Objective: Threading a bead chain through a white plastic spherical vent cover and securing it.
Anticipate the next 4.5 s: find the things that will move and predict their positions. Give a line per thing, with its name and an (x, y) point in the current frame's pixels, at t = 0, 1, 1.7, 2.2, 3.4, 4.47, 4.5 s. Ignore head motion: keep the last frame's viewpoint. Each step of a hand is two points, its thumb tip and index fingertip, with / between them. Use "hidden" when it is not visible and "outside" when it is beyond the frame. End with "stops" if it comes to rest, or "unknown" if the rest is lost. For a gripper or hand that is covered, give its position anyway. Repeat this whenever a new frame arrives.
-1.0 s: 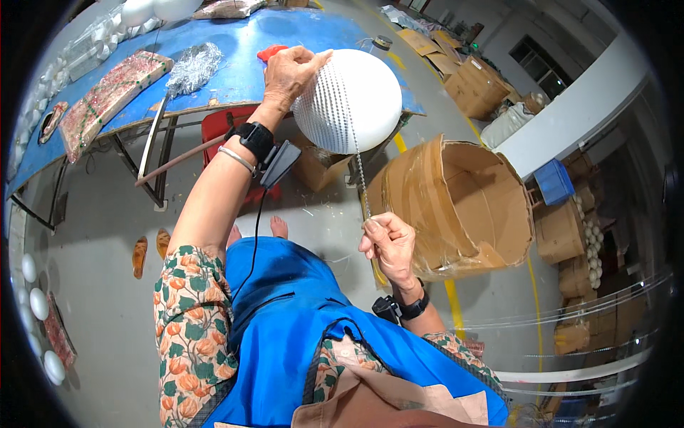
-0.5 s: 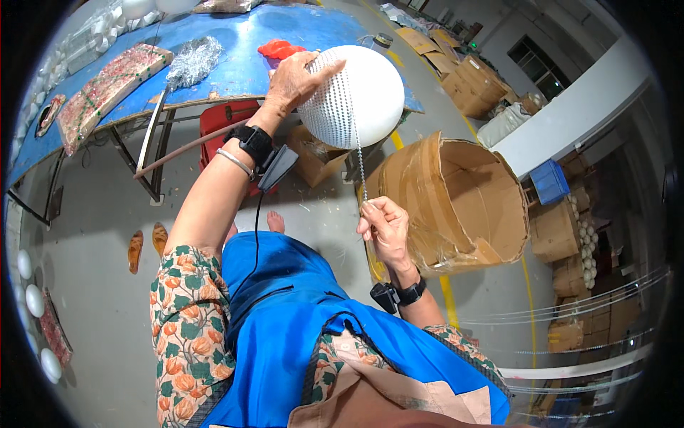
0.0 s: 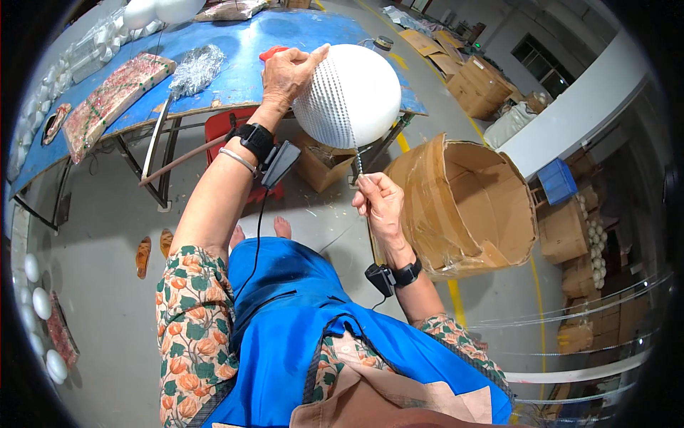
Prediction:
silver bead chain: (357, 153) (362, 159) (363, 144) (362, 141) (368, 149) (374, 137) (375, 137)
left hand: (326, 55)/(309, 62) (328, 81)/(317, 60) (334, 73)/(307, 58) (321, 55)/(304, 60) (326, 63)/(302, 58) (329, 80)/(310, 63) (331, 81)/(312, 63)
right hand: (365, 178)/(358, 184) (376, 201)/(367, 206) (373, 169)/(366, 174) (371, 161)/(365, 166) (381, 179)/(373, 186) (384, 155)/(376, 159) (385, 154)/(377, 158)

